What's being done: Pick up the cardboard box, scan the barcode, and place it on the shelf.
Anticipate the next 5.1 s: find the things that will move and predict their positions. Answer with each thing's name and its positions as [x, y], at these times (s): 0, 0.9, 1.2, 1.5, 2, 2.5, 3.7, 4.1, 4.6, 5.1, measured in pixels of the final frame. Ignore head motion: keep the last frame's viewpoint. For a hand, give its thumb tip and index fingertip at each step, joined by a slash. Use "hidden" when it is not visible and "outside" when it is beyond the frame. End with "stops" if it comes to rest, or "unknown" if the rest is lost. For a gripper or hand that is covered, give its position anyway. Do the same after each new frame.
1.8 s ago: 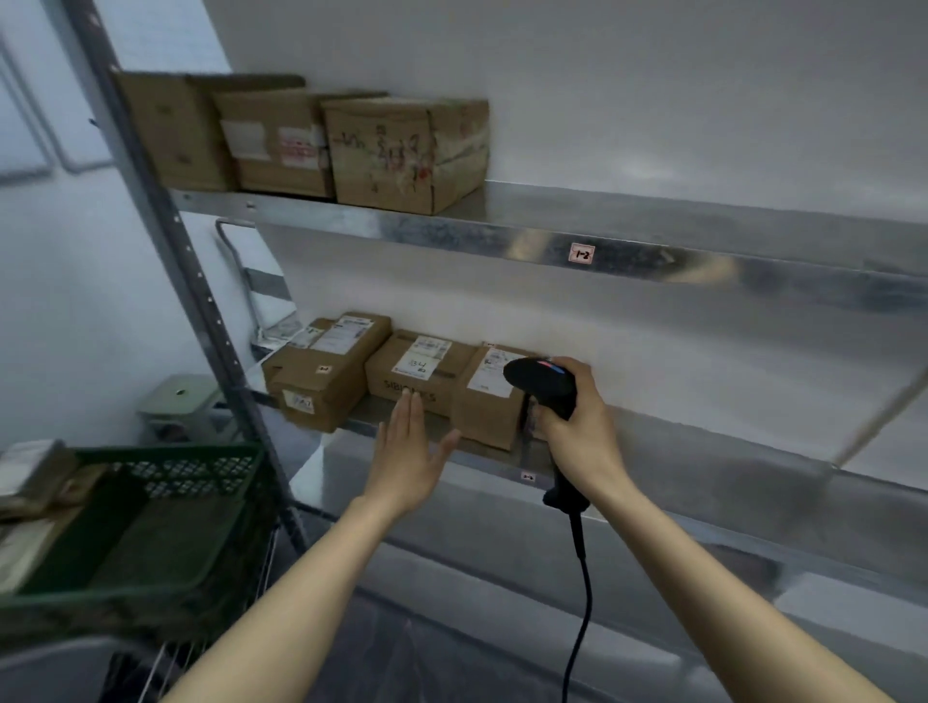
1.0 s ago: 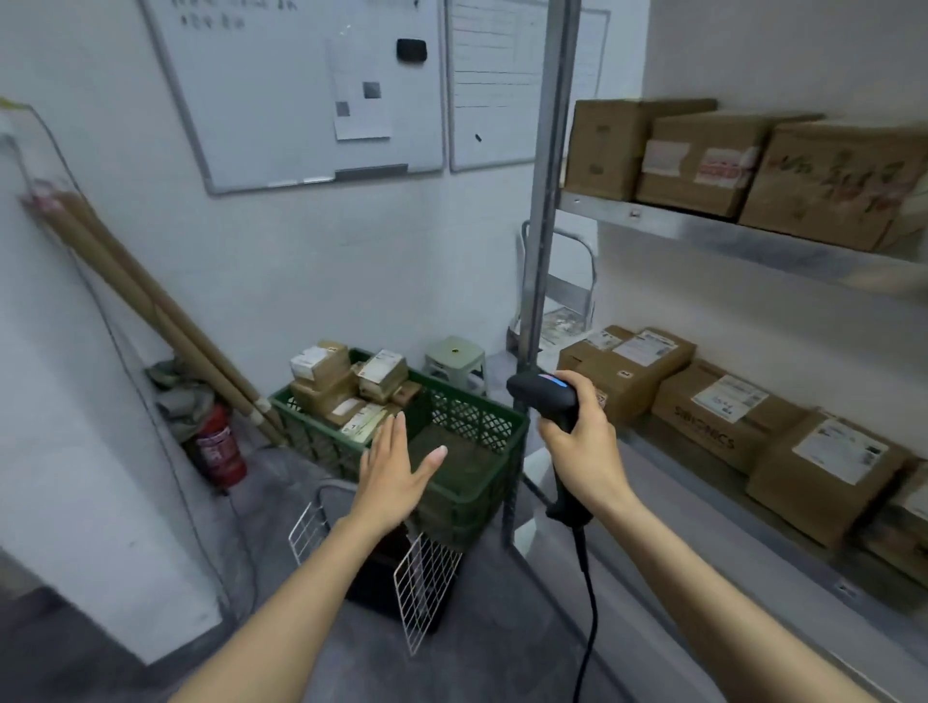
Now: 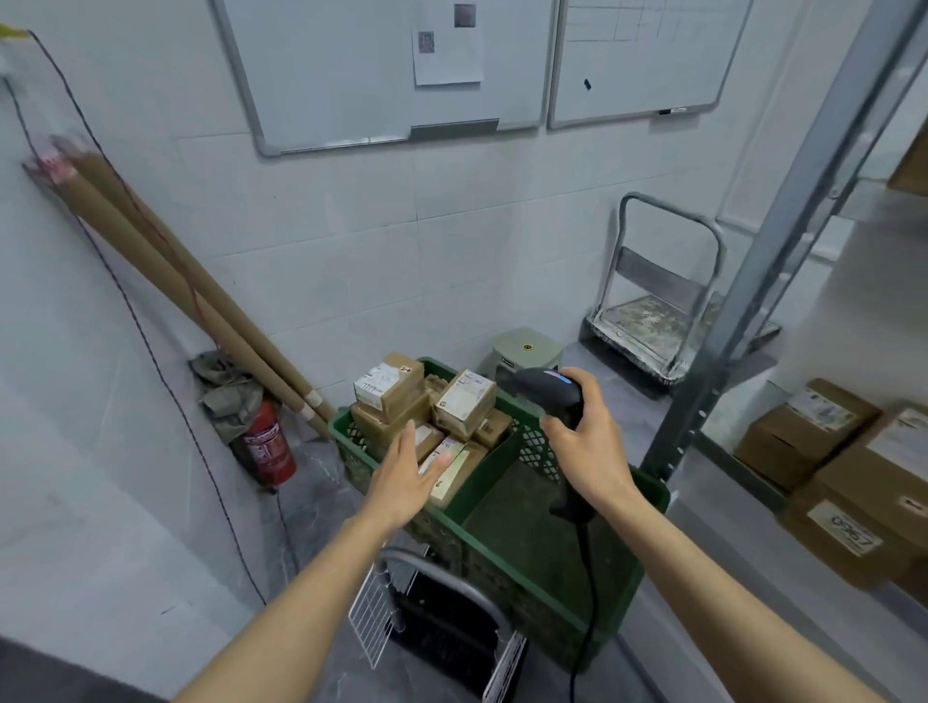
black handheld barcode scanner: [558, 407] [505, 368] [506, 377] [514, 385] [512, 390] [510, 392] [754, 560] outside hidden hidden
small cardboard box with full white label: [464, 403] [464, 403] [467, 401] [469, 404] [471, 410] [473, 408] [630, 488] [839, 686] outside outside
left hand: [452, 450]/[409, 416] [448, 394]/[441, 376] [460, 393]/[461, 377] [464, 393]/[466, 377] [468, 403]/[467, 382] [466, 403]/[464, 381] [629, 505]/[623, 443] outside/[840, 636] outside unknown
right hand: [548, 417]/[555, 370] [497, 378]/[508, 348] [498, 385]/[509, 359] [507, 394]/[517, 367] [504, 397]/[516, 372] [503, 400]/[516, 375] [731, 563]/[779, 517] outside unknown

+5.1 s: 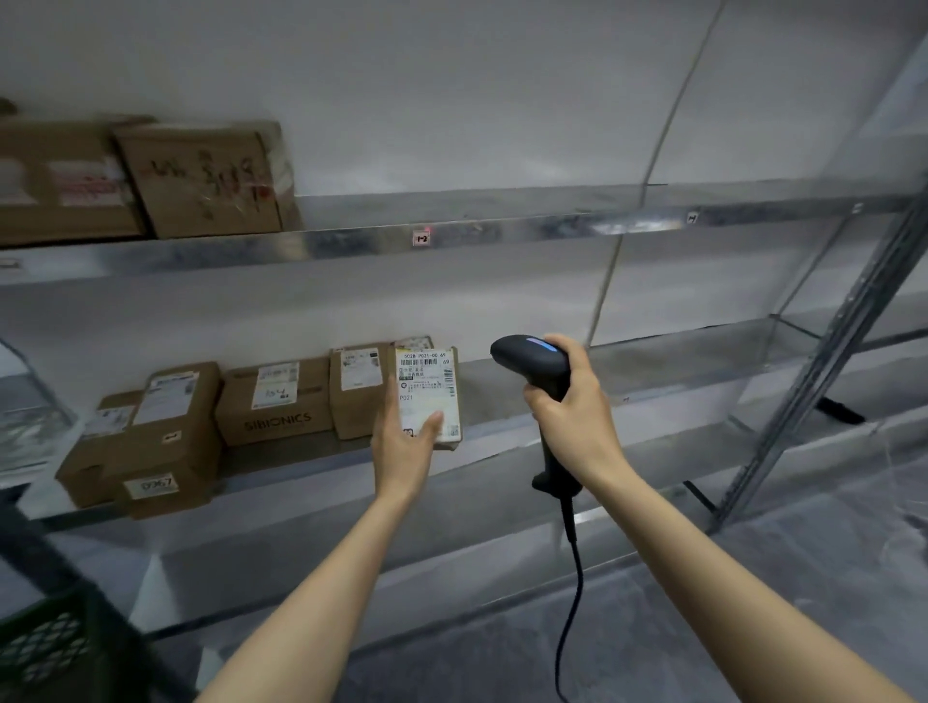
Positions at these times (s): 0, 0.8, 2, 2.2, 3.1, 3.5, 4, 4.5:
black handheld barcode scanner: [541, 374] [504, 412] [464, 382] [454, 376] [463, 322] [459, 313] [443, 300] [446, 303]
small cardboard box with full white label: [428, 394] [397, 402] [344, 320] [334, 265] [340, 204] [333, 195] [336, 197] [329, 188]
left hand: [438, 413]/[400, 371] [418, 428]/[356, 388] [356, 346]/[280, 294] [343, 284]/[264, 226] [353, 200]/[315, 167] [348, 178]/[309, 158] [367, 226]/[314, 156] [350, 196]/[273, 140]
right hand: [535, 388]/[537, 338] [499, 426]/[494, 370] [454, 396]/[454, 344] [447, 393]/[443, 340] [460, 346]/[453, 299] [452, 335]/[447, 290] [437, 321]/[431, 276] [439, 327]/[435, 282]

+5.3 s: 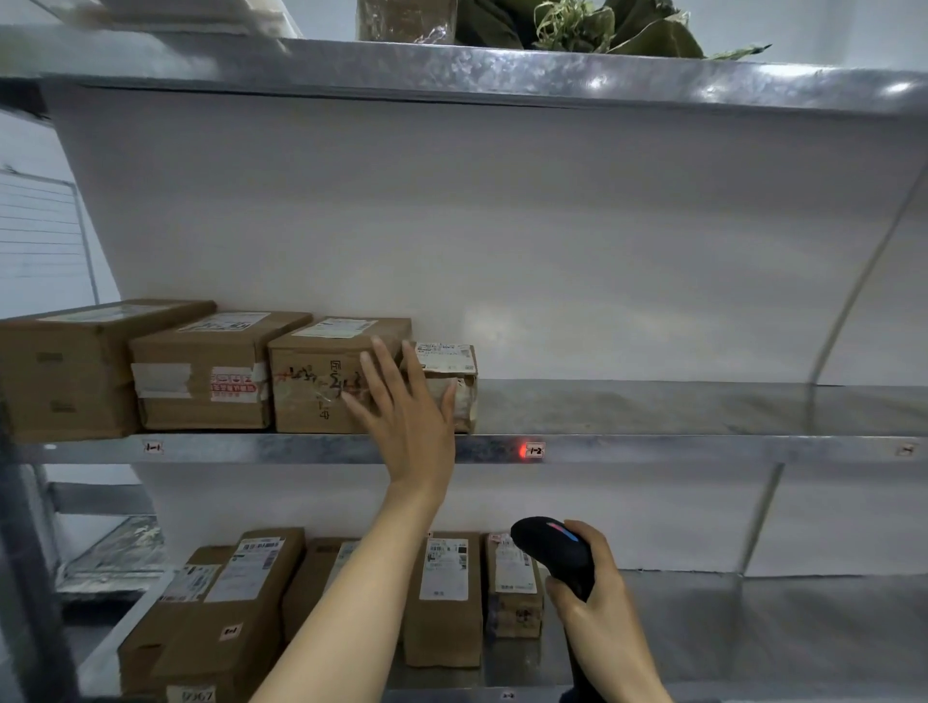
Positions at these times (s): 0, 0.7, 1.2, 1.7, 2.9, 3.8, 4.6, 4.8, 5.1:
black handheld barcode scanner: [561, 555] [559, 551] [534, 579] [445, 641] outside outside outside outside outside
left hand: [452, 382]/[398, 345] [455, 391]/[402, 344] [418, 436]/[343, 383] [278, 533]/[175, 475] unknown
right hand: [552, 587]/[554, 529] [550, 584]/[552, 525] [526, 606]/[523, 544] [435, 668]/[432, 588] outside outside outside outside outside

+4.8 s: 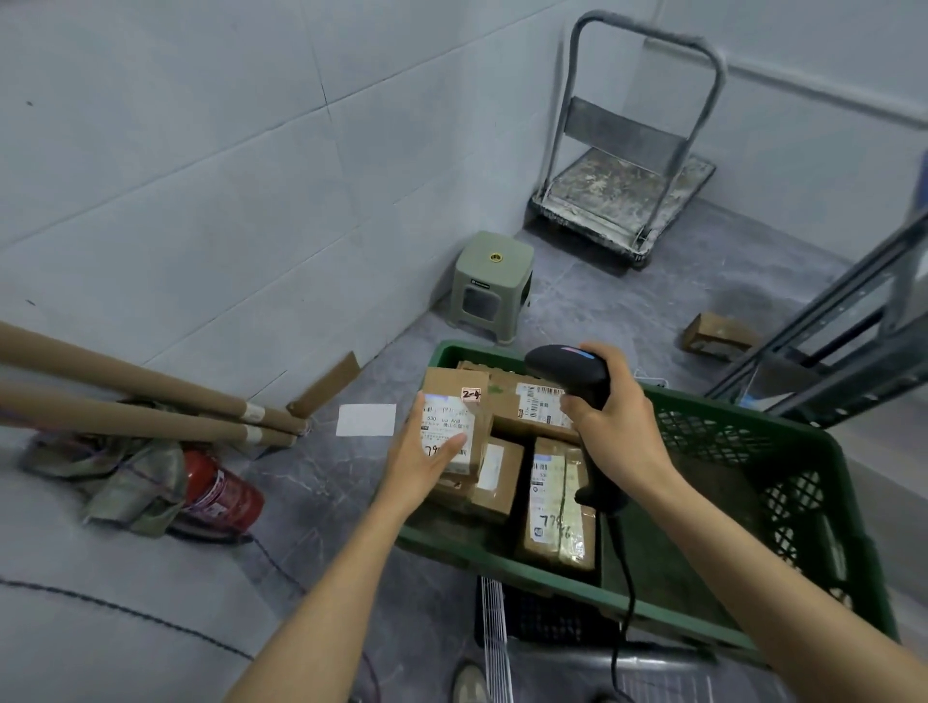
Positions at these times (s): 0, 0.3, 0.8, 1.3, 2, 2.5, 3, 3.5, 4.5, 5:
black handheld barcode scanner: [576, 381] [578, 385] [613, 392] [886, 451] hidden hidden hidden hidden hidden hidden
cardboard box with 2-4 sticker: [452, 422] [454, 422] [458, 413] [589, 412] outside outside hidden hidden hidden hidden
left hand: [467, 432]/[419, 391] [465, 430]/[424, 391] [472, 426]/[426, 386] [609, 438]/[560, 370] outside unknown
right hand: [567, 398]/[574, 347] [567, 399]/[575, 351] [600, 405]/[613, 353] [861, 461]/[905, 397] unknown

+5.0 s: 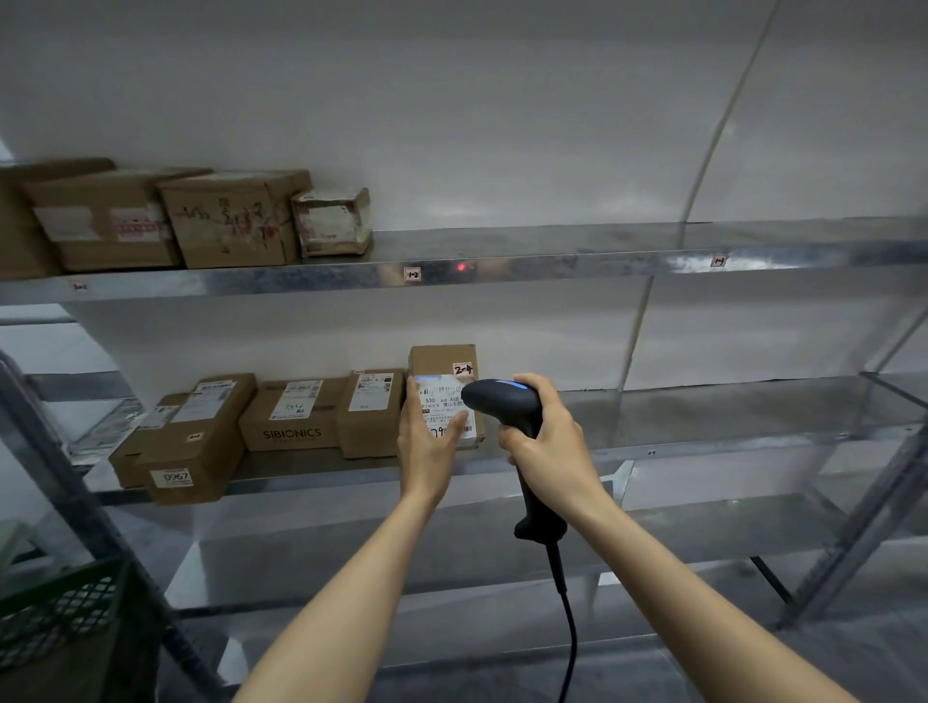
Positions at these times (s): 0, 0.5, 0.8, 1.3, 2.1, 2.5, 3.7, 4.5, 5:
black handheld barcode scanner: [512, 413] [503, 417] [511, 414] [539, 384] [505, 330] [487, 319] [494, 306] [486, 310] [488, 302]
cardboard box with 2-4 sticker: [444, 396] [438, 398] [437, 397] [430, 338] [402, 243] [402, 234] [397, 226] [400, 216] [400, 216]
left hand: [461, 409]/[410, 374] [458, 409]/[411, 376] [452, 409]/[400, 377] [446, 352]/[386, 315] [418, 245]/[361, 207] [415, 228]/[372, 201] [421, 218]/[379, 202] [407, 218]/[353, 188] [406, 233]/[349, 192]
right hand: [506, 427]/[505, 379] [496, 431]/[497, 382] [503, 429]/[505, 383] [530, 399]/[531, 350] [495, 344]/[496, 299] [476, 328]/[480, 286] [486, 320]/[486, 280] [479, 325]/[480, 288] [480, 317]/[482, 280]

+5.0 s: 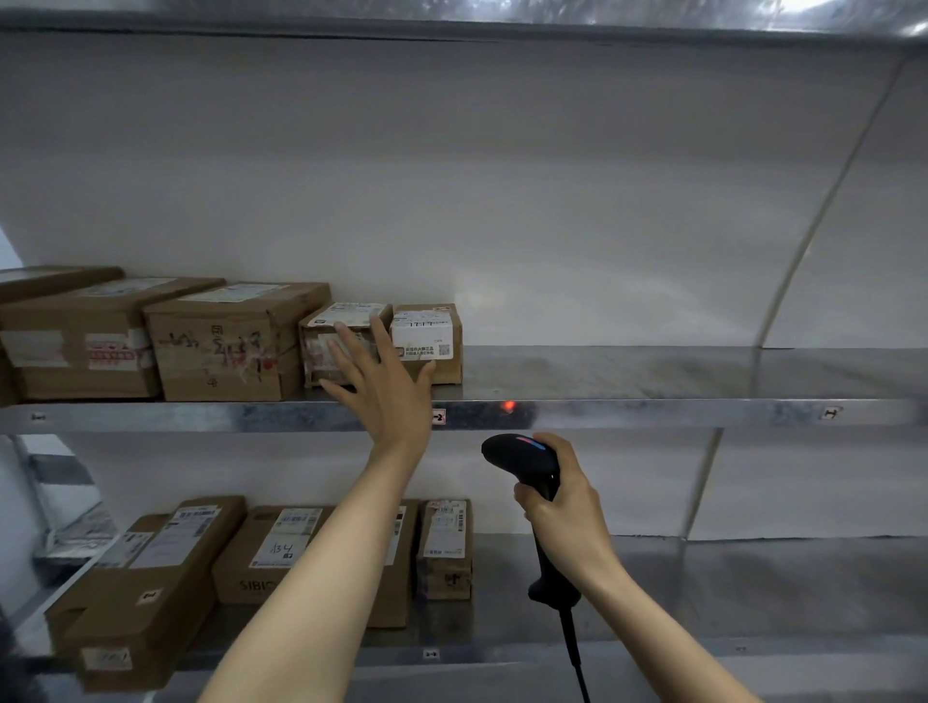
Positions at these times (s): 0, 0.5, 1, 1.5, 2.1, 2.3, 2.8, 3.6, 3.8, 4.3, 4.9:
black handheld barcode scanner: [532, 470] [539, 479] [488, 525] [188, 679] outside hidden outside outside outside outside outside
left hand: [431, 364]/[368, 318] [435, 372]/[374, 329] [370, 460]/[297, 397] outside unknown
right hand: [521, 488]/[525, 440] [529, 498]/[532, 447] [479, 545]/[475, 483] outside/[160, 625] unknown

